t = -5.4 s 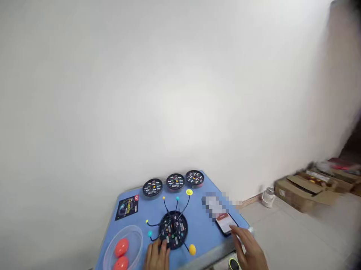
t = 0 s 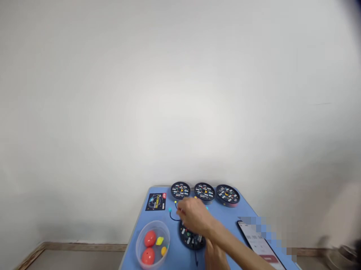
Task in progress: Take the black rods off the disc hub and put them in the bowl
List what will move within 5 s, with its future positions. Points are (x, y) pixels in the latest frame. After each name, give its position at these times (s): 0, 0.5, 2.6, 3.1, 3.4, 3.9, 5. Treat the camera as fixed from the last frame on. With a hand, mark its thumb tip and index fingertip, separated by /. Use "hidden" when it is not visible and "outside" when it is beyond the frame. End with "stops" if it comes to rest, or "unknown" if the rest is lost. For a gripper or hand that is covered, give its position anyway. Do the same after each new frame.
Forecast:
blue planet ball: (170, 209) (170, 209) (170, 209) (170, 210) (170, 211) (170, 212) (151, 230)
left hand: (219, 241)/(211, 220) (207, 229)/(203, 213) (175, 234)/(172, 221) (171, 217)/(174, 221) (171, 219)/(173, 220) (172, 213)/(173, 208) (147, 233)/(153, 230)
right hand: (181, 210)/(183, 211) (208, 214)/(205, 216) (172, 205)/(172, 206) (168, 209)/(168, 214) (168, 212)/(170, 213) (171, 220)/(168, 219) (188, 205)/(184, 212)

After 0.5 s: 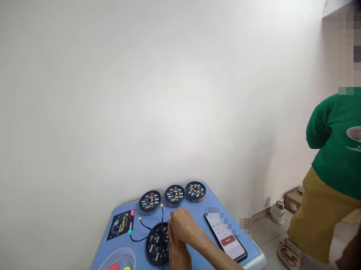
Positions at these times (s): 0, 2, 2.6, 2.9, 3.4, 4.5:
blue planet ball: (130, 232) (130, 232) (130, 234) (130, 235) (130, 237) (110, 268)
left hand: (177, 237)/(173, 221) (137, 262)/(136, 246) (130, 244)/(136, 246) (134, 244)/(138, 243) (132, 237)/(136, 229) outside/(113, 267)
right hand: (175, 222)/(174, 224) (133, 227)/(134, 228) (127, 234)/(129, 240) (127, 238)/(132, 237) (135, 244)/(132, 245) (154, 219)/(150, 229)

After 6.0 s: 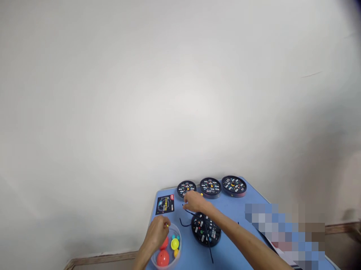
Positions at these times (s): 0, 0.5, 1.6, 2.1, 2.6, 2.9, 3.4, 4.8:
tiny yellow-green planet ball: (167, 225) (175, 233) stops
tiny orange planet ball: (201, 194) (201, 194) (197, 185) (168, 236) (169, 242) (170, 246) (171, 253) (171, 253)
right hand: (186, 206)/(186, 204) (208, 199)/(205, 203) (204, 202)/(205, 204) (210, 200)/(210, 206) (219, 204)/(218, 211) (218, 207)/(219, 215) (220, 208)/(219, 213) (206, 223)/(203, 222)

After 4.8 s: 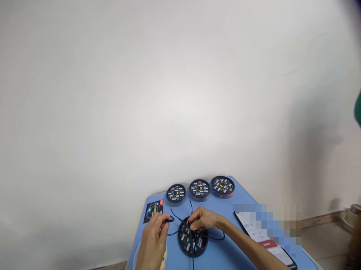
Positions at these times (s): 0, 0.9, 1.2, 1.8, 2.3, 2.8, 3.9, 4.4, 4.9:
short curved black rod: (169, 219) outside outside outside outside outside outside outside outside
right hand: (194, 229)/(191, 229) outside outside outside outside outside outside outside outside

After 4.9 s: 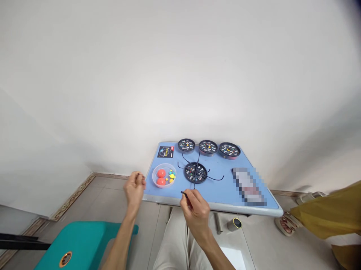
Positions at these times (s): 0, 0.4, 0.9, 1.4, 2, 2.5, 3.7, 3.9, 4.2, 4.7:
short curved black rod: (184, 194) (169, 176) (167, 175) stops
long curved black rod: (182, 167) (182, 167) (182, 167) (182, 167) (183, 164) (183, 164) (180, 168) (186, 170) (191, 175) (185, 181)
left hand: (146, 173)/(150, 175) (162, 171)/(166, 175) (171, 170)/(170, 164) (190, 165)/(186, 167) (197, 162)/(194, 166) (195, 167)/(193, 170) (186, 174)/(195, 169) (192, 178)/(200, 171) (188, 178)/(190, 178) (189, 179)/(188, 182)
right hand: (184, 194)/(179, 191) (172, 177)/(170, 176) (195, 162)/(193, 163) (198, 166)/(193, 165) (197, 166)/(193, 166) (197, 166)/(194, 166) (198, 173)/(195, 175) (201, 177)/(198, 178) (204, 181)/(201, 182) (199, 187)/(196, 187)

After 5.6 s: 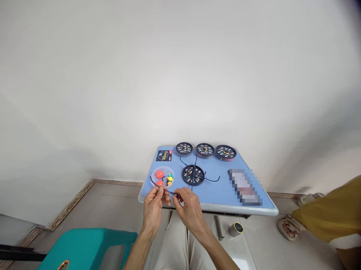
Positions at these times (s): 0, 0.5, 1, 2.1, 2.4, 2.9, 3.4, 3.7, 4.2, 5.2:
long curved black rod: (162, 188) (160, 187) (159, 186) (203, 171) (180, 173) (168, 169) (165, 177) (165, 179) stops
left hand: (165, 186)/(166, 191) (163, 187)/(166, 189) (164, 186)/(165, 192) (157, 214)/(161, 211) (157, 179)/(161, 180) (154, 177)/(160, 175) (157, 177)/(161, 178) (176, 180)/(177, 180) (190, 164)/(189, 170) (192, 172)/(195, 171)
right hand: (174, 195)/(172, 197) (170, 194)/(168, 196) (167, 195)/(165, 196) (194, 172)/(191, 180) (180, 171)/(182, 180) (171, 173)/(169, 174) (169, 171)/(169, 170) (188, 156)/(187, 157) (193, 169)/(194, 168) (193, 168)/(193, 164)

